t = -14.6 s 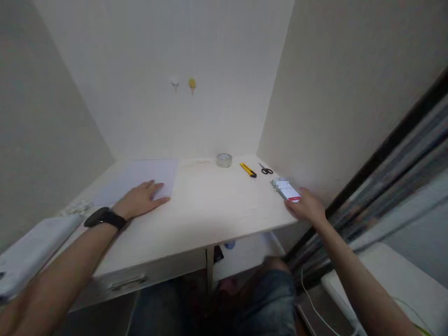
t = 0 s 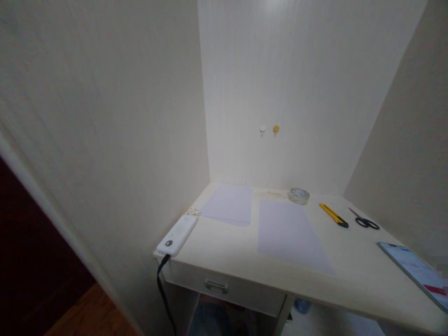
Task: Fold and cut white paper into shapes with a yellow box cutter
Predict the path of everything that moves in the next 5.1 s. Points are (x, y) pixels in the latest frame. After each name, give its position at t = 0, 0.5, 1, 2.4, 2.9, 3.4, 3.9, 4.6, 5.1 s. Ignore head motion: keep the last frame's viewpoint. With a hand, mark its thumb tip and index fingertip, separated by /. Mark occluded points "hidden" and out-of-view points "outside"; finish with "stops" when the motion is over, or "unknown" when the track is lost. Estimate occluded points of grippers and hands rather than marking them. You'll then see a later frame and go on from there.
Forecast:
white paper sheet: (288, 231) (288, 231) (287, 227) (288, 231) (286, 231) (281, 229) (284, 228) (282, 224) (274, 210)

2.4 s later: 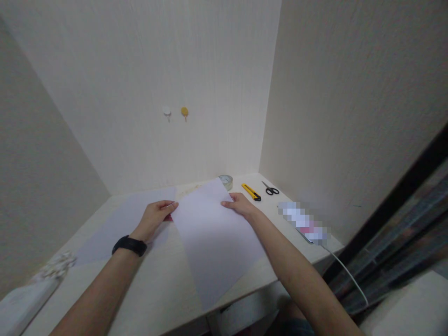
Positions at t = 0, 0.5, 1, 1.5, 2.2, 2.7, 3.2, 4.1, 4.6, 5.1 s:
white paper sheet: (214, 235) (212, 236) (206, 237) (208, 234) (205, 232) (194, 220) (191, 230) (215, 245) (197, 226) (199, 212)
left hand: (181, 204)/(179, 205) (172, 211)/(170, 215) (163, 209)/(161, 214) (161, 208)/(161, 211) (160, 205)/(153, 205) (156, 200)/(173, 203) (169, 208)/(161, 216) (199, 221)/(199, 212) (176, 208)/(172, 209) (172, 207)/(176, 210)
right hand: (221, 204)/(220, 202) (221, 212)/(219, 209) (222, 217)/(218, 215) (220, 219)/(214, 212) (224, 212)/(217, 207) (211, 215)/(205, 209) (203, 239)/(197, 213) (202, 207)/(210, 196) (205, 221)/(203, 195) (211, 205)/(211, 202)

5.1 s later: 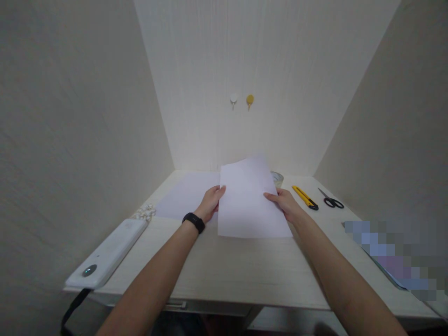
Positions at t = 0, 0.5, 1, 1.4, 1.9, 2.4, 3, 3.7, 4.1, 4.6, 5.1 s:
white paper sheet: (249, 199) (249, 204) (250, 204) (251, 219) (250, 197) (240, 198) (255, 215) (257, 222) (261, 228) stops
left hand: (228, 187)/(228, 191) (233, 198)/(231, 196) (232, 200)/(230, 200) (229, 203)/(228, 200) (218, 182)/(222, 190) (221, 187)/(214, 194) (241, 198)/(236, 185) (236, 193)/(235, 188) (238, 196)/(237, 192) stops
right hand: (263, 195)/(262, 193) (264, 204)/(261, 200) (266, 206)/(261, 199) (270, 212)/(268, 207) (275, 204)/(269, 199) (267, 216)/(261, 202) (253, 199)/(253, 192) (256, 202)/(261, 190) (259, 196)/(263, 188) (258, 200)/(263, 187) (259, 198)/(264, 193)

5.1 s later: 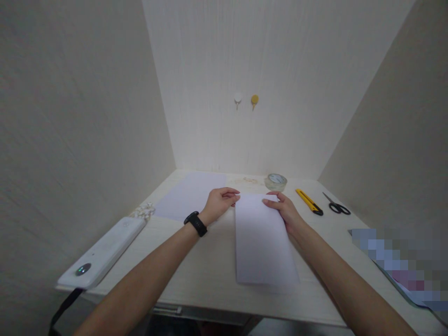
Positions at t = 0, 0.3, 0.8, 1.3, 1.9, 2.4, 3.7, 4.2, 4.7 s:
white paper sheet: (262, 235) (256, 237) (255, 235) (258, 235) (257, 235) (257, 236) (254, 228) (258, 236) (255, 242)
left hand: (241, 198)/(240, 194) (239, 198)/(238, 196) (239, 197)/(238, 195) (240, 197)/(239, 192) (239, 196)/(240, 193) (239, 197)/(239, 196) (235, 194)/(233, 194) (234, 202)/(233, 202) (233, 207)/(232, 206)
right hand: (262, 201)/(268, 195) (264, 200)/(266, 200) (264, 197)/(267, 198) (265, 197)/(268, 197) (265, 199)/(267, 198) (265, 199)/(267, 199) (265, 196)/(270, 205) (262, 201)/(263, 199) (245, 219)/(251, 207)

